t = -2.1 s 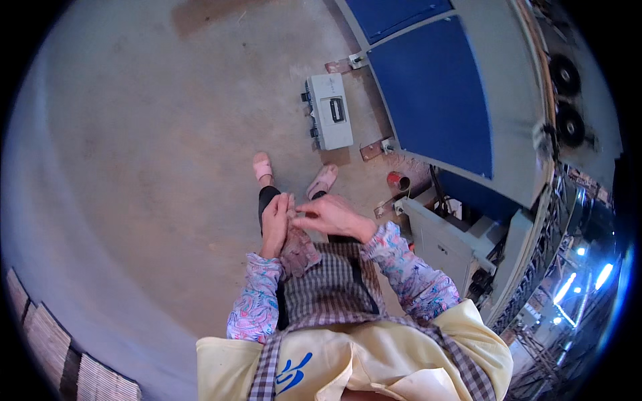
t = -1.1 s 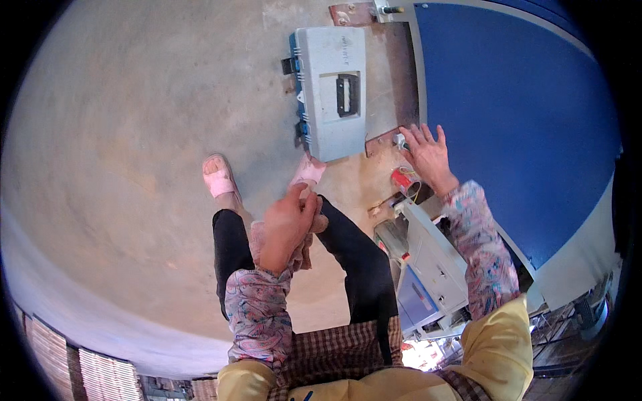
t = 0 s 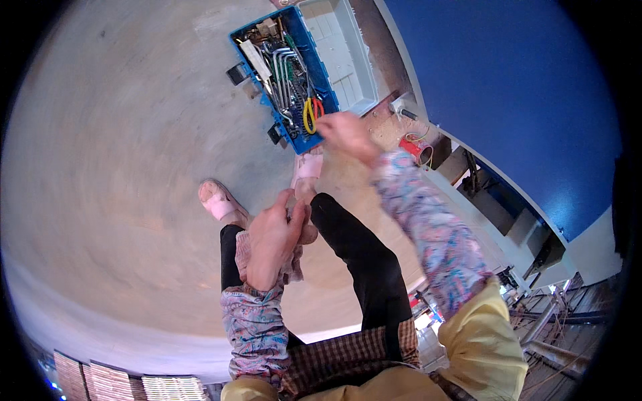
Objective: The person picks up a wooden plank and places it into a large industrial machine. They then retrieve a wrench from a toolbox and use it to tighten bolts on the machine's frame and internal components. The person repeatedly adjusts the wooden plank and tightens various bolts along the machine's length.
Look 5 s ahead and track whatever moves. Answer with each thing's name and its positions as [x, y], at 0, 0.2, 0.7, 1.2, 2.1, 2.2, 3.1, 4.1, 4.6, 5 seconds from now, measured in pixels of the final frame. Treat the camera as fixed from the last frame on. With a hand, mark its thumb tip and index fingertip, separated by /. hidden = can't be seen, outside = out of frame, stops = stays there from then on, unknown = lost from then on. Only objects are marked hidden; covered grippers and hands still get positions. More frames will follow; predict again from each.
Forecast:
pinkish work gloves: [286, 256] [285, 250] [285, 238] [280, 232] [266, 234] [264, 232] [250, 236] [256, 241] [257, 247] [293, 273]
left hand: [302, 205]/[293, 194] [299, 205]/[292, 194] [307, 203]/[299, 191] [306, 200]/[297, 186] [308, 198]/[298, 186] [308, 196]/[298, 185] [304, 198]/[294, 183] [300, 198]/[293, 186] [297, 200]/[288, 188] [288, 209]/[288, 202]
right hand: [326, 129]/[324, 124] [294, 132]/[296, 129] [292, 80]/[297, 75] [278, 52]/[273, 47] [284, 79]/[285, 80] [282, 78]/[284, 79] [290, 89]/[293, 88] [283, 79]/[284, 80] [290, 79]/[295, 83] [334, 61]/[334, 81]

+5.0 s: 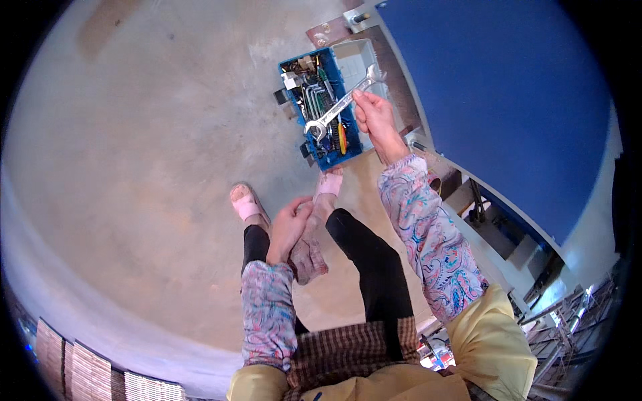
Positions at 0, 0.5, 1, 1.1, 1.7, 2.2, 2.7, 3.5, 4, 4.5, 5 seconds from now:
silver open-end wrench: [343, 103] [434, 308] [359, 385] [348, 387] [395, 352] [422, 344] [406, 357] [467, 338] [503, 320] [532, 308] [541, 294]
pinkish work gloves: [307, 259] [295, 366] [360, 380] [364, 392] [441, 389] [615, 233] stops
left hand: [311, 205]/[312, 202] [322, 316]/[321, 312] [400, 376]/[396, 360] [382, 393]/[381, 376] [450, 387]/[454, 382] [599, 260]/[609, 253] [558, 304]/[568, 298] [521, 285]/[515, 281] [519, 292]/[513, 287] [579, 277]/[581, 272] [584, 235]/[581, 240]
right hand: [356, 93]/[356, 107] [444, 309]/[430, 302] [365, 385]/[363, 379] [352, 387]/[351, 381] [396, 354]/[395, 347] [426, 346]/[426, 338] [407, 359]/[407, 354] [464, 345]/[468, 332] [497, 330]/[499, 321] [526, 319]/[529, 308] [538, 299]/[540, 292]

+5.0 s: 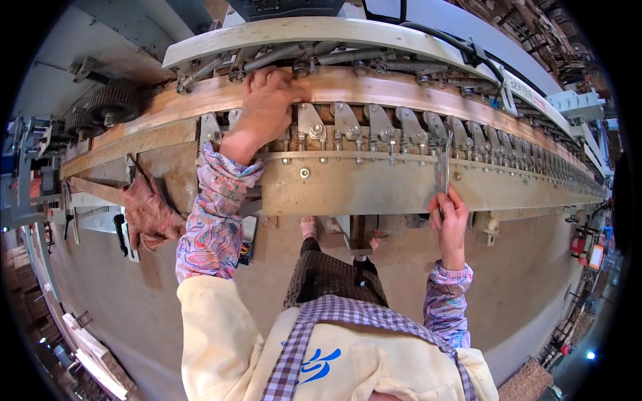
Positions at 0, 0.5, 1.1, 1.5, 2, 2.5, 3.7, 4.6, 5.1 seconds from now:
silver open-end wrench: [442, 180] [446, 176] [445, 174] [442, 173] [443, 172] [405, 236] [388, 247] [395, 250] [417, 260]
left hand: [280, 106]/[305, 98] [280, 106]/[305, 88] [330, 108]/[351, 105] [330, 103]/[352, 101] [365, 111]/[378, 110] [331, 229]/[342, 218] [347, 265]/[344, 253] [361, 264]/[356, 249] [373, 255]/[365, 253]
right hand: [443, 195]/[436, 182] [447, 191]/[440, 177] [446, 193]/[438, 178] [442, 194]/[434, 178] [442, 194]/[434, 179] [421, 251]/[410, 244] [406, 258]/[397, 248] [402, 263]/[405, 262] [428, 275]/[433, 280]

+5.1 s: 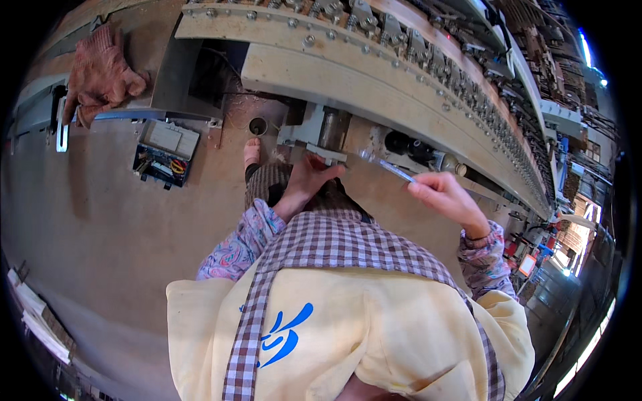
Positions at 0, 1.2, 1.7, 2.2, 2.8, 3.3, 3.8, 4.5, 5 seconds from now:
silver open-end wrench: [399, 172] [350, 197] [347, 196] [347, 201] [343, 196] [321, 186] [353, 206] [351, 219] [357, 213]
dark adjusting bolt with nut: hidden [319, 171] [319, 171] [321, 173] [318, 174] [302, 173] [319, 175] [324, 180] [324, 177]
left hand: [340, 169]/[329, 168] [313, 198]/[310, 180] [322, 165]/[313, 166] [307, 152]/[312, 158] [317, 167]/[322, 168] [313, 179]/[307, 169] [309, 196]/[313, 182] [339, 166]/[331, 165] [328, 161]/[322, 162]
right hand: [412, 188]/[413, 199] [366, 205]/[371, 210] [364, 205]/[367, 210] [363, 212]/[361, 213] [356, 203]/[362, 199] [332, 191]/[331, 185] [369, 218]/[373, 215] [363, 234]/[366, 228] [370, 230]/[370, 222]

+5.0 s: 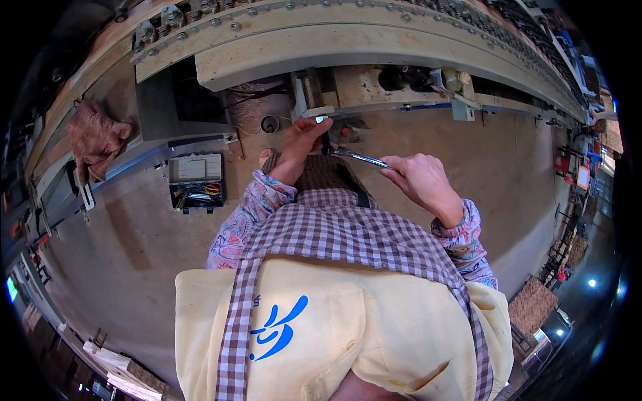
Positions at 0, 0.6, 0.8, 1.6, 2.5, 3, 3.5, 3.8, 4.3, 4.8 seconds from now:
silver open-end wrench: [369, 159] [368, 164] [367, 163] [364, 160] [363, 149] [359, 150] [344, 159] [336, 162] [349, 169] [349, 174]
dark adjusting bolt with nut: [325, 137] [325, 138] [325, 138] [325, 137] [324, 136] [321, 140] [322, 146] [319, 147] [333, 170] [334, 176]
left hand: [325, 122]/[322, 126] [323, 121]/[323, 125] [322, 121]/[323, 125] [318, 118]/[323, 122] [324, 160]/[323, 147] [323, 162]/[323, 149] [328, 164]/[327, 152] [322, 156]/[319, 146] [183, 7]/outside [167, 17]/[185, 2]

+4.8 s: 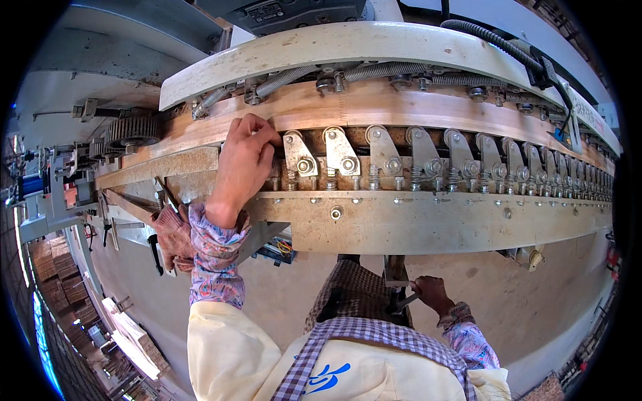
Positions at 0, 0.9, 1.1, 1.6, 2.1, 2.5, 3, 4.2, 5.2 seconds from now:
dark adjusting bolt with nut: [395, 298] [393, 299] [396, 299] [401, 298] [400, 299] [395, 297] [395, 297] [387, 298] [376, 294]
left hand: [258, 148]/[280, 130] [286, 135]/[320, 121] [230, 149]/[252, 126] [216, 152]/[234, 138] [226, 148]/[220, 145] [236, 149]/[220, 144] [240, 149]/[217, 141] [272, 148]/[256, 128] [415, 145]/[417, 129]

